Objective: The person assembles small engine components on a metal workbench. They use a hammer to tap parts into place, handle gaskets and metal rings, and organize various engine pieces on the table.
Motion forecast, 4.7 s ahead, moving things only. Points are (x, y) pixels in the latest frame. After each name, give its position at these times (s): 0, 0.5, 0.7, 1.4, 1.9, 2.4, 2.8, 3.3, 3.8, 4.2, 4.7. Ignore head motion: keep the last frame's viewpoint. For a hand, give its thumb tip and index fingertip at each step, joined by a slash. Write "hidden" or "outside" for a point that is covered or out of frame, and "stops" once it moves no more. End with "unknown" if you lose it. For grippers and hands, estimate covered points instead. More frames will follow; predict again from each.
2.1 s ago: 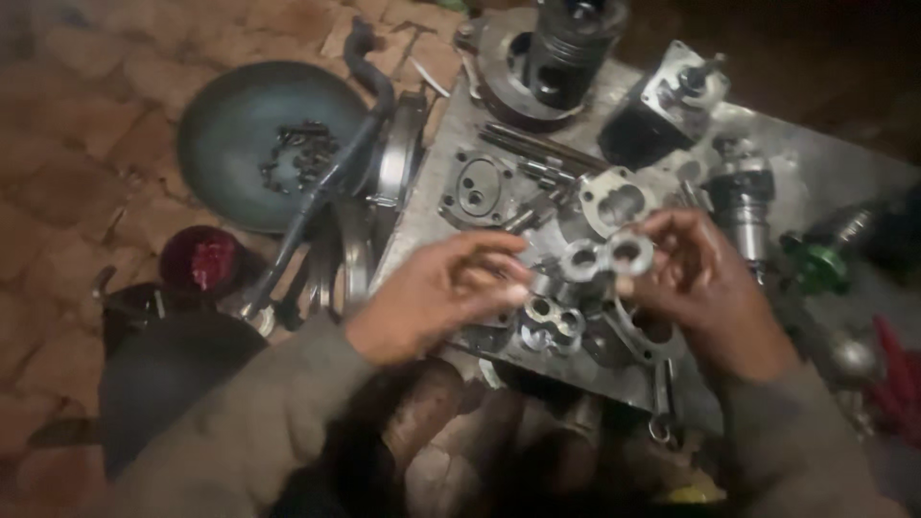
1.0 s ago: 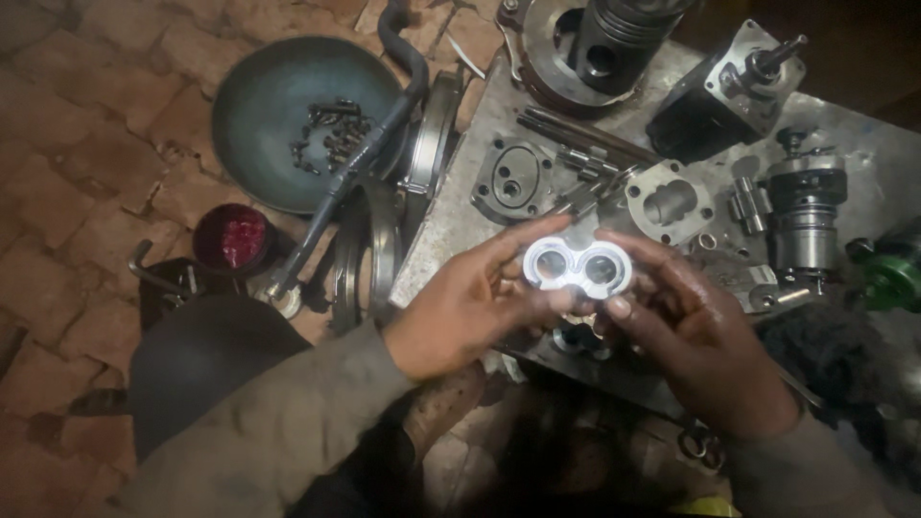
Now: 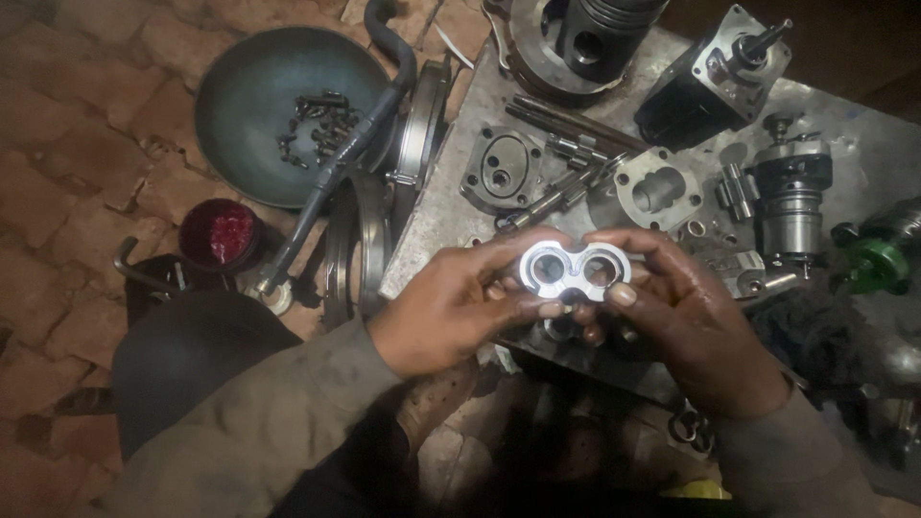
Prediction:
silver figure-eight bushing block: (574, 270) (570, 274) (572, 281) (568, 289) (555, 292) (544, 266) (524, 232) (546, 253) (553, 270) (557, 275) (511, 226)
thin black rubber seal: (574, 262) (570, 267) (572, 273) (589, 275) (571, 295) (564, 291) (559, 270) hidden hidden hidden hidden
left hand: (539, 305)/(566, 239) (543, 313)/(568, 246) (547, 318)/(572, 250) (544, 329)/(560, 265) (535, 323)/(552, 258) (527, 305)/(540, 252) (524, 269)/(520, 204) (528, 296)/(538, 236) (532, 311)/(548, 251) (537, 318)/(553, 262) (511, 267)/(507, 214)
right hand: (614, 292)/(587, 251) (613, 287)/(617, 276) (617, 281)/(632, 272) (636, 283)/(646, 274) (573, 304)/(582, 286) (582, 296)/(578, 291) (603, 288)/(596, 273) (593, 285)/(605, 256) (597, 294)/(598, 280) (595, 303)/(605, 284) (644, 258)/(650, 248)

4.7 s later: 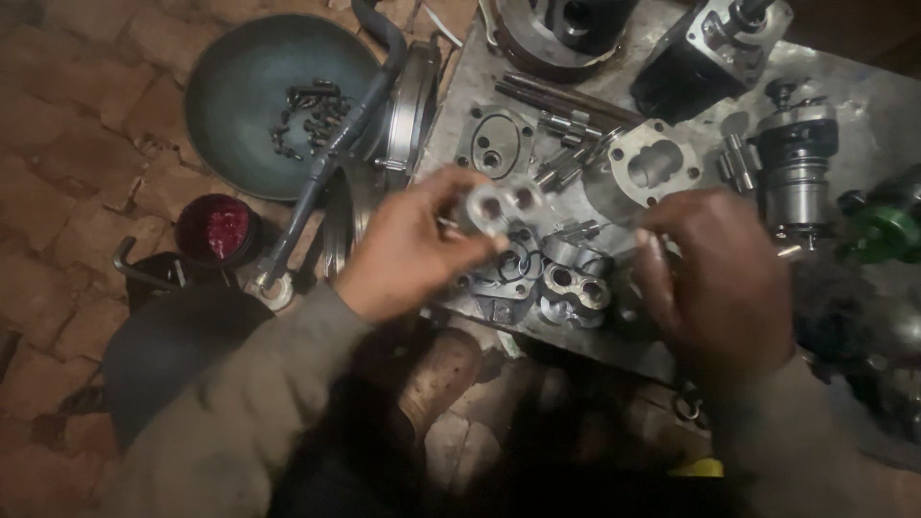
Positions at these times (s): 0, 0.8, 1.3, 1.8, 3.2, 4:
silver figure-eight bushing block: (502, 206) (441, 214) (487, 163) (650, 175) hidden hidden
dark grey cleaning rag: (825, 304) (825, 304) (825, 304) (875, 280) (589, 217) (645, 122)
left hand: (504, 248)/(499, 194) (442, 235)/(430, 193) (492, 210)/(488, 150) (666, 225)/(651, 160) (621, 183)/(627, 133) (611, 215)/(617, 144)
right hand: (640, 233)/(646, 222) (596, 252)/(607, 243) (843, 261)/(911, 217) (855, 308)/(902, 288) (622, 218)/(581, 190) (632, 172)/(649, 165)

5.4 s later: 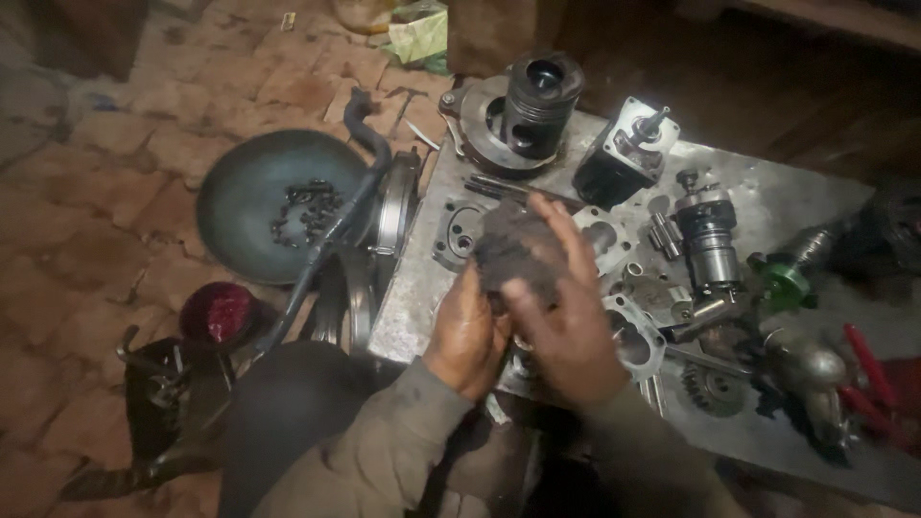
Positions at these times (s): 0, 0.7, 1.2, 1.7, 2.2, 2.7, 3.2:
silver figure-eight bushing block: hidden (492, 262) (459, 276) (433, 288) (411, 297) stops
dark grey cleaning rag: (518, 252) (577, 228) (725, 229) (731, 248) (747, 309) stops
left hand: (485, 241)/(529, 225) (470, 229)/(505, 241) (426, 279)/(416, 280) (468, 278)/(477, 200) (460, 265)/(490, 194) (457, 269)/(497, 199) (467, 269)/(501, 205)
right hand: (544, 281)/(544, 217) (604, 248)/(621, 197) (732, 253)/(752, 211) (740, 269)/(757, 233) (728, 289)/(769, 251) (717, 282)/(749, 248) (708, 286)/(731, 254)

